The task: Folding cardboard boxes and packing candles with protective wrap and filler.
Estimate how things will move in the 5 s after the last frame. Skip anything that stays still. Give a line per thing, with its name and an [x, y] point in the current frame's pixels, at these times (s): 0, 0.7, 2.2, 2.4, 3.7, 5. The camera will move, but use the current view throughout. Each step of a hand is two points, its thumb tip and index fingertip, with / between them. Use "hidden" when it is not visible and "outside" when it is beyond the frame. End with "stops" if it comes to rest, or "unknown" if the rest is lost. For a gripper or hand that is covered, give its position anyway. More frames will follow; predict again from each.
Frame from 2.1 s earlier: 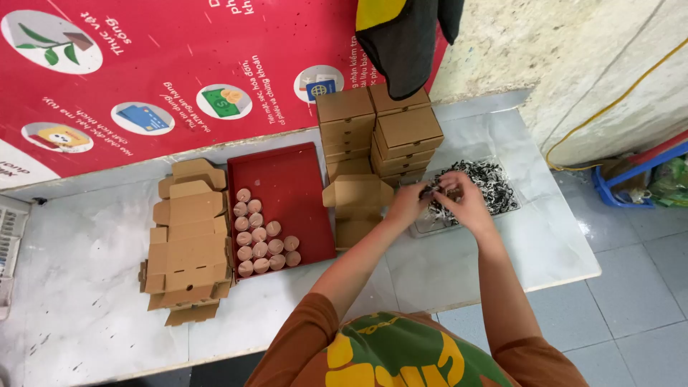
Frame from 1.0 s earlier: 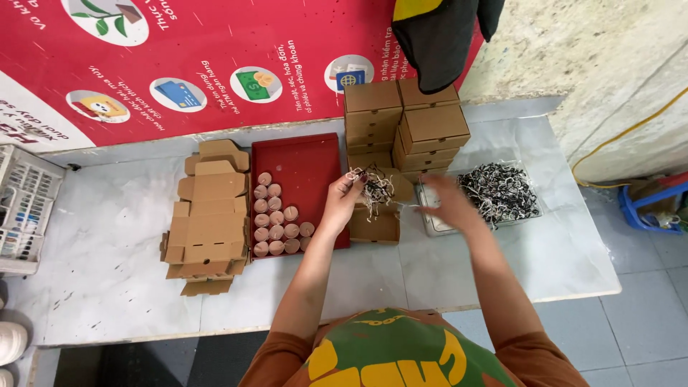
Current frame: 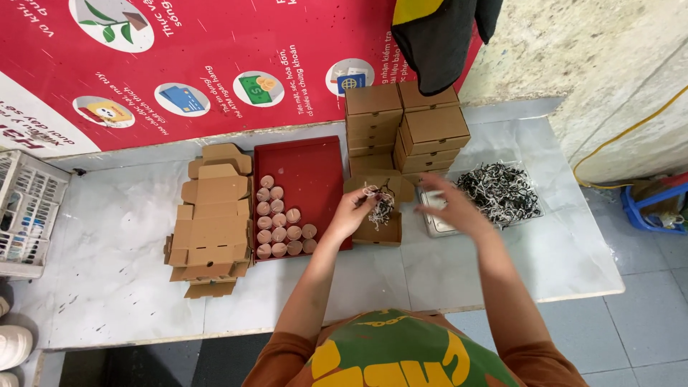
clump of black and white shredded paper: [380, 204] [377, 218] [383, 226] [385, 226] [373, 233] [373, 233]
small clear plastic bag: hidden hidden hidden hidden [383, 202] [337, 239]
left hand: [376, 199]/[381, 197] [360, 218]/[365, 209] [376, 235]/[377, 227] [385, 236]/[389, 227] [378, 201]/[374, 176] [333, 227]/[329, 218]
right hand: [416, 209]/[420, 176] [393, 220]/[389, 211] [422, 196]/[419, 191] [452, 191]/[454, 183] [393, 207]/[394, 195] [344, 221]/[341, 217]

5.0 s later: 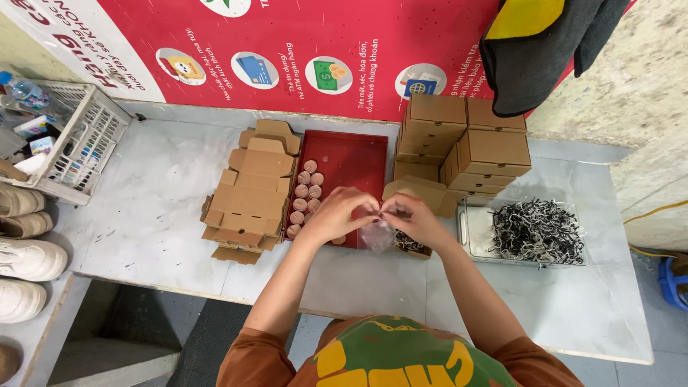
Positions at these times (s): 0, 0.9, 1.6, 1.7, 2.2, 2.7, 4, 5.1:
clump of black and white shredded paper: [409, 242] [409, 242] [409, 242] [409, 242] [409, 242] [409, 242] [409, 242] [410, 224]
small clear plastic bag: [376, 233] [318, 187] [383, 210] [386, 210] [398, 201] [414, 203] [408, 229] hidden
round pink tealight candle: hidden [341, 223] [377, 197] [380, 198] [399, 211] [418, 207] [408, 231] hidden
left hand: [377, 220]/[374, 211] [310, 196]/[312, 191] [371, 218]/[377, 213] [376, 219]/[382, 213] [379, 201]/[384, 194] [386, 204]/[382, 195] [381, 216]/[378, 213] [403, 237]/[371, 185]
right hand: [385, 218]/[383, 213] [346, 232]/[342, 216] [386, 202]/[380, 193] [388, 203]/[382, 196] [415, 207]/[411, 196] [441, 211]/[436, 206] [434, 230]/[437, 215] [449, 196]/[457, 175]

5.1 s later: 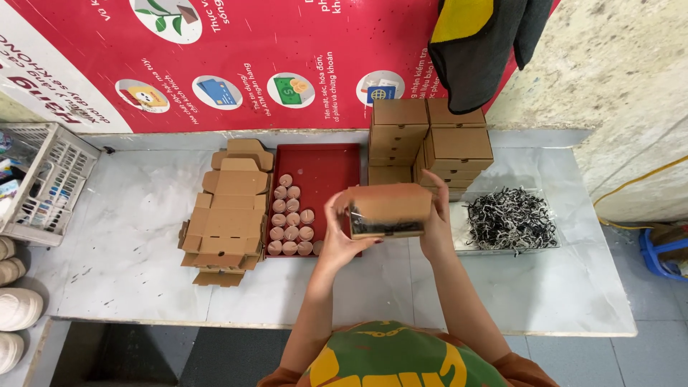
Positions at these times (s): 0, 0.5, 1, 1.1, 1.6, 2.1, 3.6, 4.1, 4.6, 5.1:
brown cardboard mailer box: [388, 211] [382, 205] [380, 206] [380, 204] [380, 206] [388, 185] [389, 172] stops
left hand: [380, 240]/[343, 192] [372, 229]/[344, 189] [371, 228]/[344, 188] [368, 227]/[342, 188] [359, 218]/[348, 201] [369, 203]/[362, 183] [361, 187]/[357, 168] [257, 225]/[250, 222] [254, 235]/[242, 219] [241, 226]/[243, 223]
right hand: [420, 195]/[425, 174] [422, 207]/[414, 191] [413, 209]/[413, 186] [411, 212]/[413, 183] [412, 215]/[412, 204] [404, 200]/[406, 196] [442, 192]/[463, 172] [295, 239]/[282, 227] [275, 251]/[253, 234] [274, 249]/[257, 227]

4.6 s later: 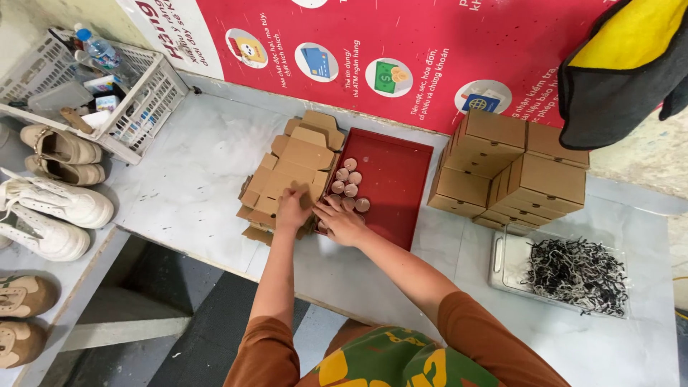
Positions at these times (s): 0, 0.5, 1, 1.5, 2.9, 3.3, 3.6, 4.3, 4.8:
brown cardboard mailer box: [289, 177] [290, 176] [375, 163] [455, 220] [447, 246] [450, 246] [447, 243] [449, 238] [448, 236]
left hand: [311, 209]/[305, 190] [301, 197]/[304, 195] [376, 211]/[378, 202] [414, 232]/[414, 214] [424, 262]/[431, 222] [409, 284]/[436, 223] [411, 279]/[432, 224] [422, 269]/[428, 241] [423, 263]/[435, 240]
right hand: [329, 231]/[313, 208] [328, 229]/[318, 203] [353, 222]/[381, 198] [455, 260]/[456, 254] [460, 277]/[470, 237] [459, 275]/[469, 232] [454, 272]/[471, 228] [453, 274]/[462, 261] [454, 274]/[460, 261]

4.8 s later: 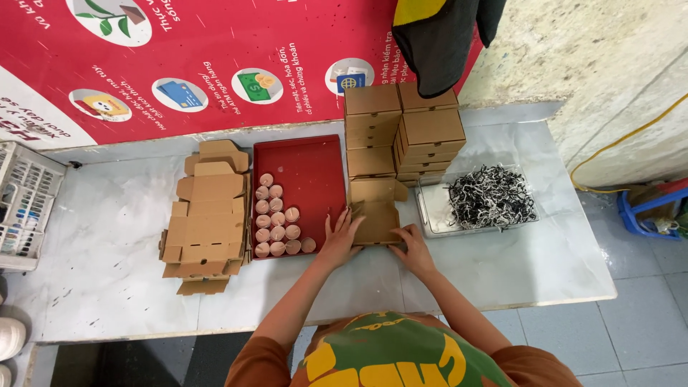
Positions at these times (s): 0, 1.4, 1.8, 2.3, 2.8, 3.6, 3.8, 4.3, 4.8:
clump of black and white shredded paper: hidden [467, 188] [405, 180] [371, 193] [381, 218] [379, 228] [382, 225] [364, 219] [360, 236]
small clear plastic bag: hidden hidden hidden hidden hidden hidden hidden [442, 200] [451, 182]
left hand: [362, 249]/[364, 223] [450, 186]/[450, 180] [386, 179]/[391, 172] [358, 188]/[360, 180] [373, 214]/[374, 208] [369, 229]/[372, 220] [378, 232]/[379, 224] [403, 229]/[406, 220] [403, 218]/[403, 202]
right hand: [391, 247]/[392, 233] [473, 202]/[474, 192] [485, 208]/[479, 189] [392, 222]/[388, 216] [390, 214]/[387, 205] [390, 214]/[385, 207] [439, 192]/[437, 187] [451, 190]/[455, 190] [463, 184]/[460, 178]

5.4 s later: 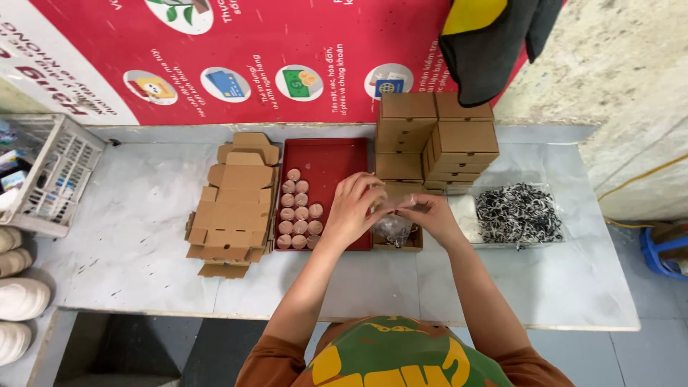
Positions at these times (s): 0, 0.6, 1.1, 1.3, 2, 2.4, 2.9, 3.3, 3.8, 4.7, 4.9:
small clear plastic bag: [393, 220] [369, 231] [359, 216] [344, 202] [303, 178] [310, 189] [364, 216] [392, 223] [397, 224] [400, 205] [398, 209]
round pink tealight candle: [315, 211] [315, 211] [315, 211] [315, 211] [320, 199] [352, 198] [398, 197] [383, 203] [398, 224] [392, 204] [393, 209]
left hand: [385, 211]/[383, 198] [367, 216]/[364, 210] [348, 198]/[347, 194] [330, 187]/[328, 184] [295, 179]/[290, 177] [305, 190]/[300, 188] [357, 210]/[354, 206] [380, 230]/[382, 223] [387, 227]/[386, 222] [375, 204]/[378, 198] [374, 207]/[376, 204]
right hand: [400, 213]/[400, 209] [377, 222]/[380, 213] [373, 224]/[370, 204] [363, 218]/[365, 221] [318, 222]/[314, 202] [354, 207]/[351, 192] [404, 208]/[405, 193] [397, 205]/[386, 193] [398, 207]/[391, 205] [427, 210]/[421, 206] [429, 211]/[425, 209]

